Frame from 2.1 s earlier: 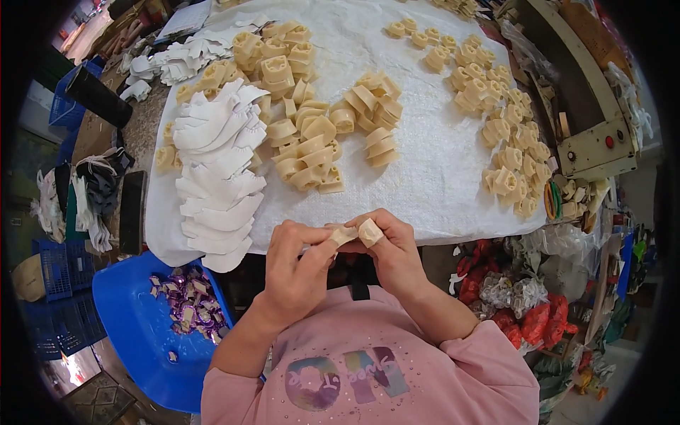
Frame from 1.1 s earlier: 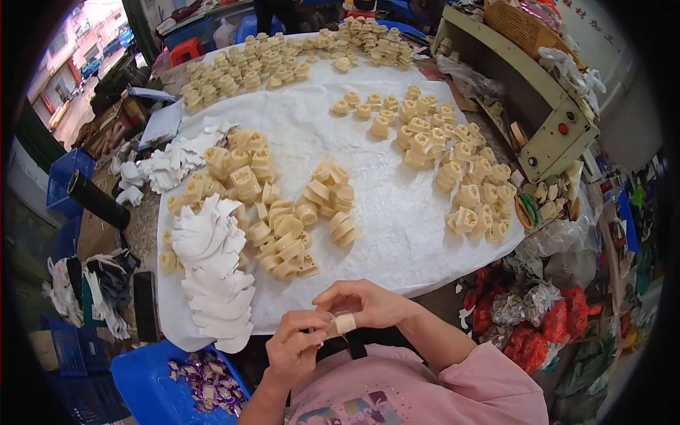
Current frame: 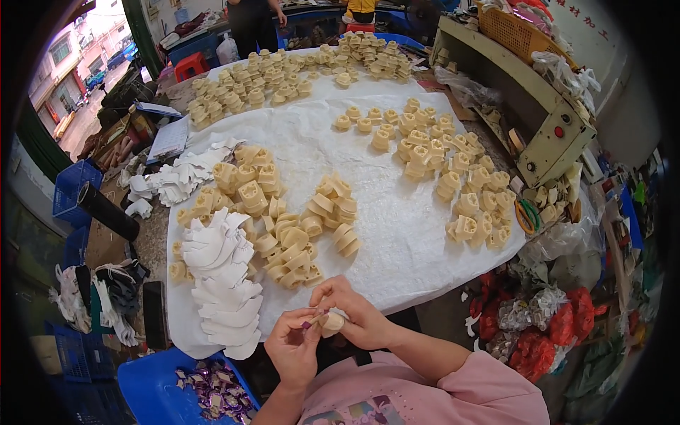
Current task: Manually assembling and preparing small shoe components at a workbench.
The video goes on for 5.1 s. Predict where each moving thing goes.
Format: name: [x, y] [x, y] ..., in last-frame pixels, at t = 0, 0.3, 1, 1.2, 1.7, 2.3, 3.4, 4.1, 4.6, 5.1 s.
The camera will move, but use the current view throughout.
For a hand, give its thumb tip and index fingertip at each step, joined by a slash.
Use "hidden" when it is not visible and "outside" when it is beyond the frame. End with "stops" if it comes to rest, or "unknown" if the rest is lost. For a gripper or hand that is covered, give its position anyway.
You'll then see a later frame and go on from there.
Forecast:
beige heel block with purple foil cover: [322, 322] [318, 321] [319, 326] [315, 325] [316, 335] [311, 319] [326, 328] [316, 323] [309, 319] [250, 346]
left hand: [318, 324]/[309, 322] [319, 329]/[308, 327] [316, 327]/[318, 296] [310, 328]/[304, 299] [309, 340]/[305, 301] [294, 334]/[287, 290] [332, 330]/[310, 315] [333, 318]/[302, 315] [317, 330]/[319, 327] [248, 354]/[243, 347]
right hand: [324, 322]/[319, 314] [335, 330]/[325, 318] [326, 339]/[311, 313] [321, 333]/[309, 308] [313, 335]/[304, 332] [323, 318]/[308, 296] [325, 305]/[323, 308] [328, 303]/[313, 305] [315, 330]/[306, 310] [279, 331]/[269, 314]

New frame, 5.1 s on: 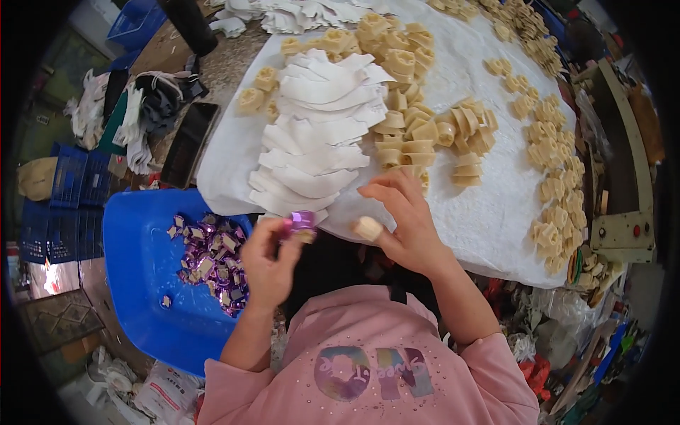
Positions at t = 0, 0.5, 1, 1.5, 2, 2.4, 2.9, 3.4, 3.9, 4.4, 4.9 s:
beige heel block with purple foil cover: [301, 225] [230, 240] hidden hidden hidden hidden hidden hidden hidden hidden hidden
beige plastic heel block: [466, 178] [466, 178] [466, 178] [466, 178] [450, 194] [461, 191] [472, 196] [481, 202] [442, 240] [432, 237] [426, 227]
curved purple foil strip with white backing: hidden [326, 160] [381, 203] [387, 217] [392, 208] [424, 222] [460, 218] [417, 194] [413, 212] [407, 220] [412, 221]
beige plastic heel block: [466, 170] [466, 170] [466, 170] [466, 170] [448, 181] [462, 181] stops
beige plastic heel block: [466, 161] [466, 161] [466, 161] [466, 161] [445, 170] [457, 186] stops
left hand: [293, 235]/[290, 223] [239, 237]/[225, 215] [356, 259]/[377, 250] [385, 215]/[403, 207] [390, 208]/[406, 199] [425, 227]/[433, 228] [460, 219]/[464, 212] [412, 193]/[429, 186] [413, 220]/[432, 203] [410, 229]/[427, 211] [410, 223]/[414, 212]
right hand: [359, 226]/[361, 199] [357, 192]/[344, 176] [411, 205]/[409, 182] [440, 234]/[450, 213] [450, 195]/[462, 171] [468, 211]/[471, 181] [464, 199]/[472, 177] [484, 216]/[490, 195] [442, 240]/[468, 230] [435, 239]/[456, 230] [438, 244]/[442, 238]

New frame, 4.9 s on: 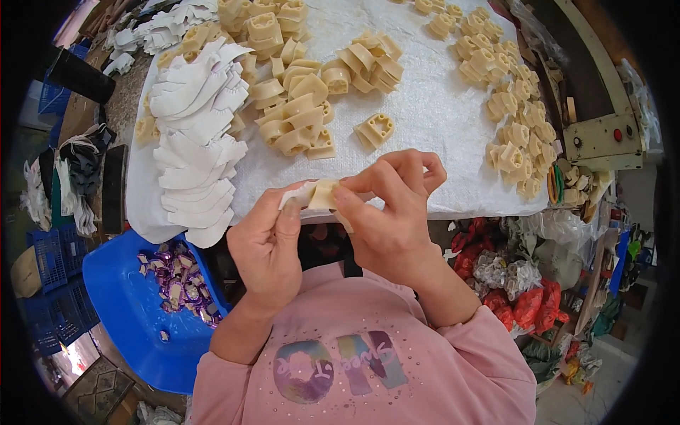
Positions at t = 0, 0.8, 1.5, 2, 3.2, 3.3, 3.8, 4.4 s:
beige plastic heel block: [324, 195] [332, 218] [335, 220] [290, 200] [343, 237] [341, 238] [336, 216] [339, 212]
curved purple foil strip with white backing: [301, 195] [320, 221] [313, 194] [307, 174] [331, 238] [331, 239] [315, 211] [348, 212]
left hand: [295, 200]/[305, 183] [317, 216]/[322, 199] [332, 218]/[325, 218] [287, 214]/[285, 215] [332, 243]/[327, 249] [333, 244]/[328, 250] [325, 214]/[314, 204] [336, 219]/[327, 213]
right hand: [349, 210]/[342, 205] [343, 218]/[336, 210] [345, 231]/[334, 227] [342, 222]/[346, 203] [355, 238]/[333, 199] [351, 240]/[330, 199] [351, 210]/[335, 186] [349, 218]/[346, 197]

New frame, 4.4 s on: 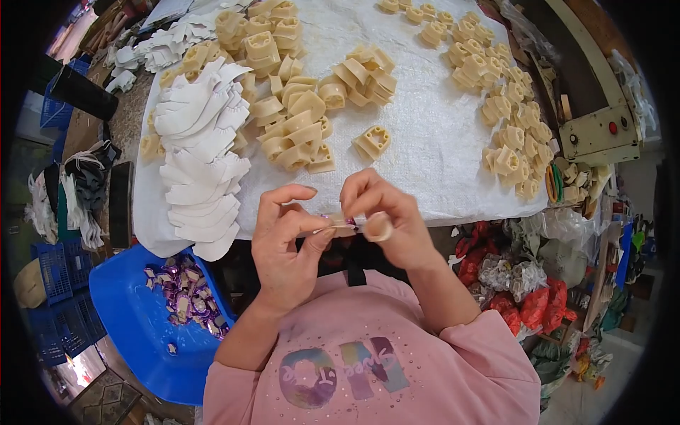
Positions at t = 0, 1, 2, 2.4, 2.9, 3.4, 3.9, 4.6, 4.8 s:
beige plastic heel block: [339, 223] [342, 243] [322, 221] [340, 210] [338, 236] [335, 230] [328, 225] [288, 229] [214, 240]
curved purple foil strip with white backing: [348, 223] [328, 235] [310, 216] [336, 206] [336, 249] [344, 245] [336, 238] [287, 226] [212, 236]
left hand: [337, 231]/[328, 225] [308, 238]/[323, 178] [274, 212]/[306, 173] [353, 236]/[313, 178] [336, 245]/[336, 209] [352, 238]/[326, 213] [345, 226]/[316, 212] [288, 245]/[283, 236] [213, 252]/[209, 245]
right hand: [349, 228]/[346, 208] [330, 209]/[319, 216] [342, 211]/[316, 189] [339, 216]/[339, 199] [346, 213]/[344, 215] [347, 207]/[329, 208] [341, 203]/[321, 196] [297, 243]/[293, 223] [264, 209]/[248, 187]

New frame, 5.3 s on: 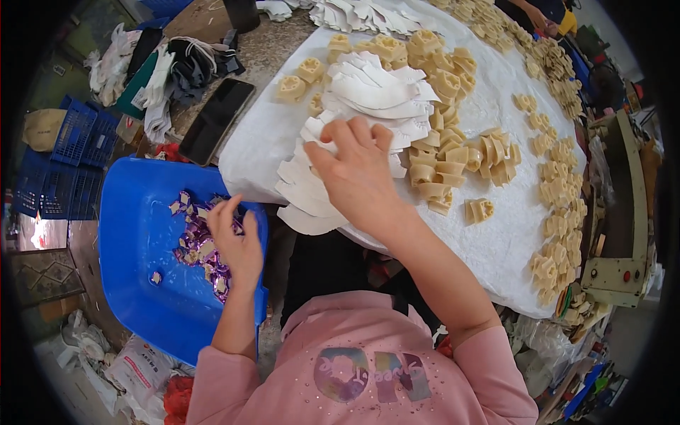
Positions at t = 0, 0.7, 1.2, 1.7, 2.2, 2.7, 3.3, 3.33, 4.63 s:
curved purple foil strip with white backing: hidden [332, 166] [385, 169] [353, 151] [359, 139] [410, 151] [463, 179] [458, 182] [435, 218]
curved purple foil strip with white backing: hidden hidden hidden hidden hidden [377, 123] [414, 146] [408, 151] [431, 212]
left hand: [244, 215]/[235, 197] [311, 154]/[327, 131] [329, 152]/[333, 128] [325, 140]/[311, 110] [333, 147]/[319, 110] [334, 136]/[329, 107] [337, 154]/[345, 129] [350, 168]/[359, 144] [425, 229]/[442, 199]
right hand: [329, 168]/[319, 153] [350, 180]/[340, 167] [411, 185]/[412, 169] [485, 174]/[487, 172] [359, 178]/[357, 160] [416, 165]/[418, 168] [467, 199]/[471, 194] [461, 205]/[466, 200] [455, 233]/[446, 219]

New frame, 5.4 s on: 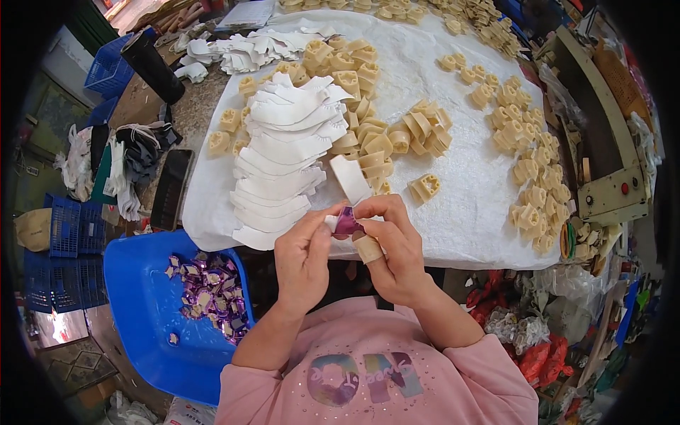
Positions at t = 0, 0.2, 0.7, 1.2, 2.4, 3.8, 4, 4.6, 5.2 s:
beige plastic heel block: [426, 186] [426, 186] [426, 186] [426, 186] [426, 188] [387, 252] [388, 250] [386, 235] [390, 232]
curved purple foil strip with white backing: [346, 222] [373, 216] [447, 209] [415, 221] [427, 232] [346, 236] [347, 240] [361, 233] [376, 234]
curved purple foil strip with white backing: [346, 183] [329, 210] [294, 204] [292, 185] stops
left hand: [324, 226]/[339, 206] [300, 211]/[324, 199] [254, 203]/[261, 186] [258, 225]/[243, 195] [427, 223]/[428, 213] [358, 239]/[382, 220] [363, 243]/[382, 227] [353, 234]/[361, 226] [374, 245]/[382, 230]
right hand: [359, 240]/[356, 227] [398, 230]/[397, 224] [481, 209]/[472, 206] [431, 225]/[429, 221] [436, 197]/[433, 177] [390, 249]/[404, 242] [393, 247]/[406, 238] [398, 249]/[399, 242] [400, 244]/[398, 238]

